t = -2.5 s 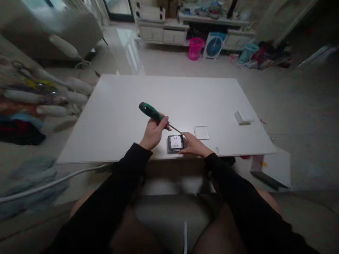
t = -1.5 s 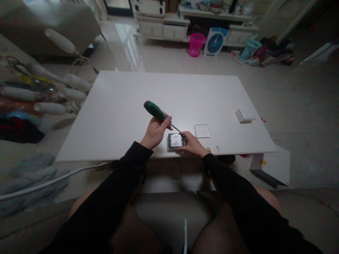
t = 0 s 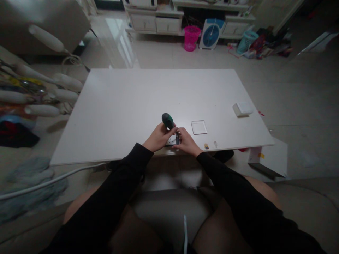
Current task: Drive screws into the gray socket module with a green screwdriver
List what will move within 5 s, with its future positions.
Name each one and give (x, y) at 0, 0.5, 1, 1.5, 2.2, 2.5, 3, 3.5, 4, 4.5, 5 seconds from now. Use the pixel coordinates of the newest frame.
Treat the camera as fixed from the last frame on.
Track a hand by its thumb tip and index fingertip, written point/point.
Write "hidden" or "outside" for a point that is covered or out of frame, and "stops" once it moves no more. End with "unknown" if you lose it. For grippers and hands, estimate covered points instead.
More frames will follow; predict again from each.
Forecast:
green-handled screwdriver: (169, 122) (170, 123) (172, 125) (174, 126) (175, 123) (176, 127) (173, 128) (173, 127) (177, 127) (176, 127) (171, 132)
left hand: (178, 128)/(176, 129) (179, 129)/(176, 130) (181, 130)/(177, 131) (181, 132)/(177, 133) (177, 133)/(179, 124) (180, 133)/(179, 129) (178, 134)/(179, 123) (174, 135)/(179, 121) (178, 134)/(178, 122) (181, 134)/(177, 119) (180, 135)/(178, 119)

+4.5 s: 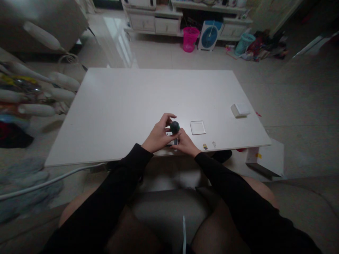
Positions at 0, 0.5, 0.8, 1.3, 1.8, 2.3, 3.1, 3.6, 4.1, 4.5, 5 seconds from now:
left hand: (180, 134)/(176, 119) (180, 135)/(177, 119) (177, 133)/(175, 118) (182, 134)/(177, 120) (176, 131)/(175, 115) (176, 127)/(177, 115) (179, 127)/(180, 121) (176, 124)/(177, 120) (178, 125)/(175, 120) (175, 126)/(176, 122) (172, 125)/(176, 118)

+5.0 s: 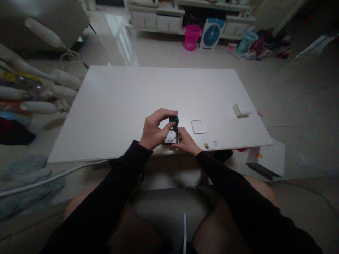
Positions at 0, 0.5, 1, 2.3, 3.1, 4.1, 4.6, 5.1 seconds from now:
green-handled screwdriver: (175, 122) (175, 123) (173, 123) (175, 123) (175, 123) (166, 117) (162, 116) (161, 115)
left hand: (174, 123)/(178, 116) (175, 123)/(178, 119) (179, 124)/(176, 120) (177, 126)/(179, 119) (178, 125)/(180, 120) (166, 115)/(160, 104) (161, 111)/(154, 100) (160, 110)/(153, 100)
right hand: (171, 146)/(173, 131) (171, 146)/(172, 131) (171, 145)/(172, 130) (171, 145)/(172, 131) (171, 145)/(172, 131) (173, 147)/(173, 131) (185, 132)/(183, 131) (187, 132)/(184, 131)

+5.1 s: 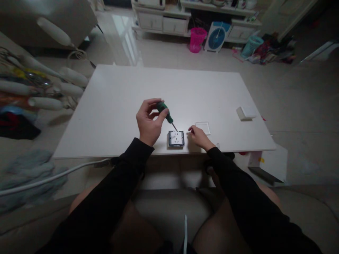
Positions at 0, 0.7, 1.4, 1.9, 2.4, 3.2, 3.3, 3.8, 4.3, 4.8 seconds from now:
left hand: (167, 111)/(161, 101) (160, 104)/(149, 97) (161, 104)/(150, 97) (161, 103)/(149, 96) (161, 103)/(150, 95) (162, 106)/(153, 95) (163, 107)/(155, 96) (163, 109)/(157, 99) (169, 115)/(166, 104) (171, 115)/(169, 106)
right hand: (191, 133)/(188, 132) (184, 128)/(189, 127) (183, 127)/(188, 127) (182, 129)/(186, 127) (182, 129)/(184, 129) (178, 140)/(180, 130) (175, 147)/(178, 129) (178, 144)/(179, 127) stops

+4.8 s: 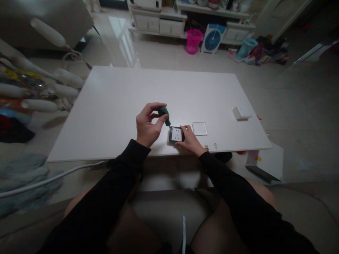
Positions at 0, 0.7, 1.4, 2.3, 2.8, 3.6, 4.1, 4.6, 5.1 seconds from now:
green-handled screwdriver: (166, 118) (167, 118) (168, 118) (169, 119) (172, 120) (173, 122) (173, 122) (171, 121) (169, 121)
left hand: (167, 116)/(165, 106) (168, 117)/(167, 107) (169, 117)/(168, 107) (171, 120)/(171, 110) (172, 123)/(176, 114) (172, 123)/(181, 117) (173, 122)/(180, 119) (174, 123)/(176, 115) (175, 121)/(172, 119)

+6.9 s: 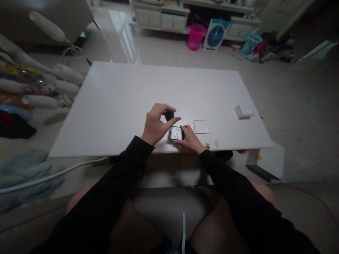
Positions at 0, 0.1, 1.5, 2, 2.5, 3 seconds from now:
left hand: (176, 116)/(175, 113) (176, 116)/(175, 112) (169, 114)/(175, 103) (172, 112)/(173, 105) (174, 115)/(176, 111) (171, 115)/(174, 105)

